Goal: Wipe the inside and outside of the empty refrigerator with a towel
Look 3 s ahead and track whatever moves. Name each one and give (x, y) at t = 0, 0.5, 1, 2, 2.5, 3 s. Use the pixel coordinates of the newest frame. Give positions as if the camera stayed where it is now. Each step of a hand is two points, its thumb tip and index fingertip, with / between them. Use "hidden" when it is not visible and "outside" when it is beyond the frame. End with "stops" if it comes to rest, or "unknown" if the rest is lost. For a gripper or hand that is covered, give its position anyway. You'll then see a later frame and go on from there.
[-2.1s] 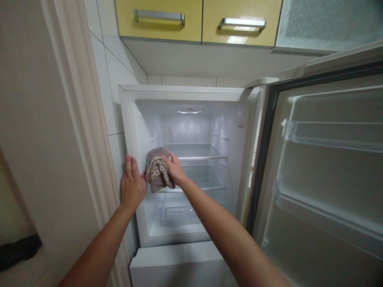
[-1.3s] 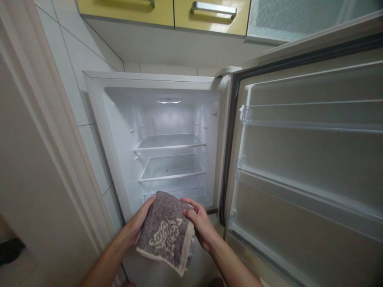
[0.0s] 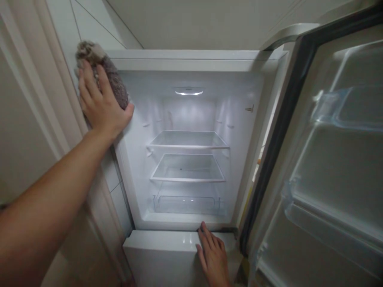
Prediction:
brown patterned towel: (105, 76) (131, 206) (143, 225) (205, 221) (240, 214) (190, 191)
left hand: (131, 110)/(97, 68) (142, 214)/(132, 201) (155, 234)/(159, 223) (213, 223)/(220, 215) (242, 189)/(248, 188) (180, 174)/(181, 173)
right hand: (202, 245)/(196, 228) (201, 246)/(197, 228) (203, 259)/(201, 235) outside/(225, 265) outside/(228, 274) (207, 261)/(204, 240)

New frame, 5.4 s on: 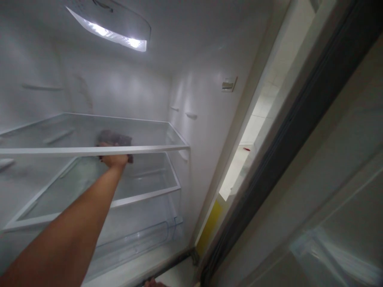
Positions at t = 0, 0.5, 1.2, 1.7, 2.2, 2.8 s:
brown patterned towel: hidden (157, 148) (90, 196) (77, 203) (108, 204) (61, 272)

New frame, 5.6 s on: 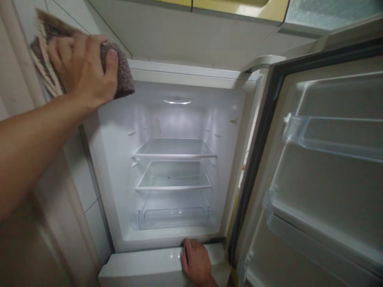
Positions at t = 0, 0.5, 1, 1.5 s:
brown patterned towel: (84, 62) (207, 72) (153, 123) (101, 169)
left hand: (119, 54)/(106, 43) (245, 65)/(236, 69) unknown

